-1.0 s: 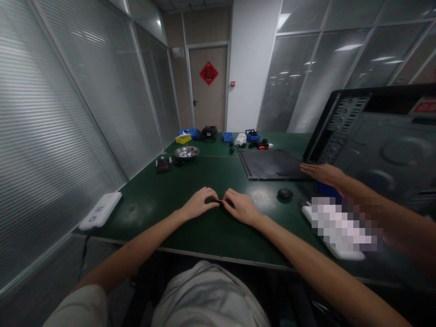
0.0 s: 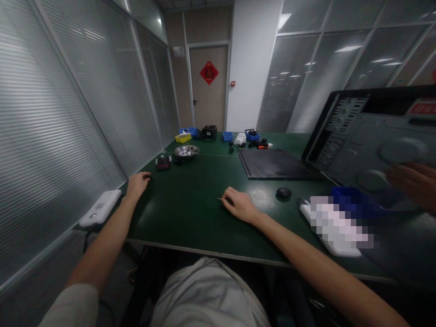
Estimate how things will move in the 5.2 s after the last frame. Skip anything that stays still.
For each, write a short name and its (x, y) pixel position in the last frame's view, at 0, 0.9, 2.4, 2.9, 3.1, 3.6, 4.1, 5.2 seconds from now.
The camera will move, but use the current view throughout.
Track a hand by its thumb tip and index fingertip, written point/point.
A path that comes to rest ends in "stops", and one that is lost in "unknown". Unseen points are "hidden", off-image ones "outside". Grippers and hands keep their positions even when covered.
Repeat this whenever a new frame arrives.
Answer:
small black plastic part: hidden hidden (151, 179) (217, 200) (217, 199) (218, 202) (218, 202) (215, 200)
left hand: (150, 178)/(151, 174) (148, 180)/(151, 179) (150, 179)/(152, 178) (217, 203)/(218, 202) (215, 202)/(219, 196) (215, 201)/(218, 200) (216, 203)/(220, 201) (214, 196)/(216, 198)

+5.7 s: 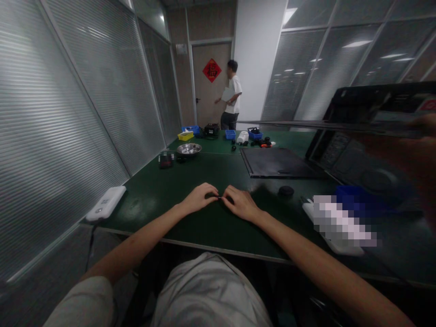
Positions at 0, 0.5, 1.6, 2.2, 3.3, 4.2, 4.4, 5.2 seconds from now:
small black plastic part: (214, 196) (185, 178) hidden hidden hidden hidden hidden hidden
small black plastic part: hidden hidden hidden (154, 174) (220, 197) (219, 199) (220, 199) (213, 196)
left hand: (218, 200)/(220, 197) (185, 180)/(189, 176) (153, 174)/(155, 174) (153, 174)/(154, 175) (218, 198)/(220, 196) stops

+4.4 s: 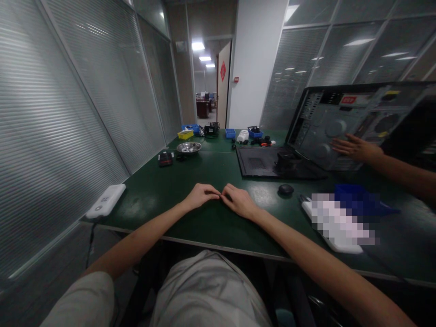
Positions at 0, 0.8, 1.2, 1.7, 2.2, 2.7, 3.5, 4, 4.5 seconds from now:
small black plastic part: (219, 197) (213, 194) (207, 189) (153, 173) hidden hidden hidden hidden hidden
small black plastic part: hidden hidden hidden hidden hidden (154, 174) (166, 173) (219, 196) (220, 198)
left hand: (219, 198)/(221, 197) (218, 199)/(220, 197) (209, 191)/(212, 188) (153, 173)/(156, 170) (152, 173)/(156, 171) (152, 173)/(157, 172) (166, 173)/(168, 174) (219, 198)/(221, 192) (218, 198)/(221, 196)

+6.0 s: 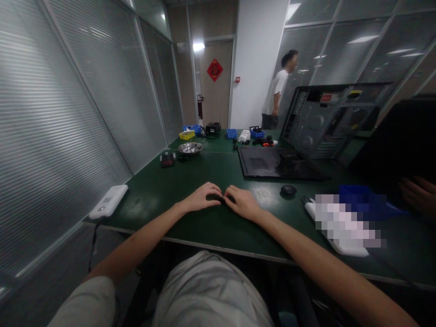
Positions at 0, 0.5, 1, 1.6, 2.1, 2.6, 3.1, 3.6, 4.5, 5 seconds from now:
small black plastic part: (217, 199) (196, 182) (153, 175) hidden hidden hidden hidden hidden hidden hidden
small black plastic part: hidden hidden hidden hidden hidden hidden (153, 175) (221, 193) stops
left hand: (219, 203)/(223, 198) (195, 185)/(200, 179) (154, 175)/(155, 172) (153, 175)/(156, 174) (152, 175)/(153, 176) (152, 176)/(154, 176) (152, 176)/(154, 175) (220, 195)/(221, 195) stops

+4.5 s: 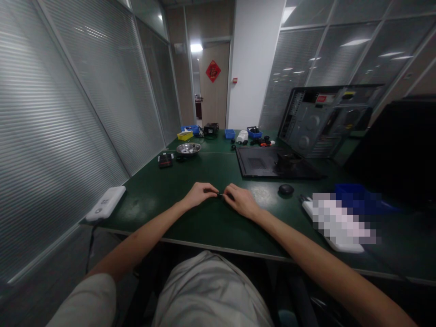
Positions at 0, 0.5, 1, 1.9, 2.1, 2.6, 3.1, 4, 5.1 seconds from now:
small black plastic part: (219, 195) (220, 196) (217, 196) (206, 187) (168, 177) (149, 175) hidden hidden hidden
left hand: (217, 195)/(219, 193) (218, 197)/(221, 195) (214, 191)/(214, 190) (205, 190)/(209, 187) (169, 177)/(172, 175) (150, 175)/(151, 173) (149, 175)/(151, 174) (150, 176)/(152, 176) (207, 185)/(207, 184)

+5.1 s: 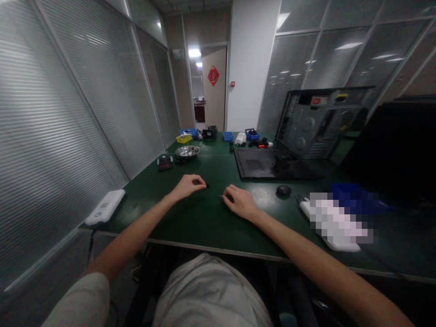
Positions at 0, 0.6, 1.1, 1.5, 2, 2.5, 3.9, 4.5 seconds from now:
small black plastic part: (207, 186) (219, 197) (219, 198) (218, 199) (216, 199) (211, 196) (150, 180) hidden
left hand: (205, 187)/(205, 186) (216, 198)/(219, 195) (216, 198)/(219, 197) (218, 200)/(220, 199) (213, 196)/(214, 194) (212, 198)/(216, 196) (150, 180)/(153, 179) (151, 181)/(152, 181)

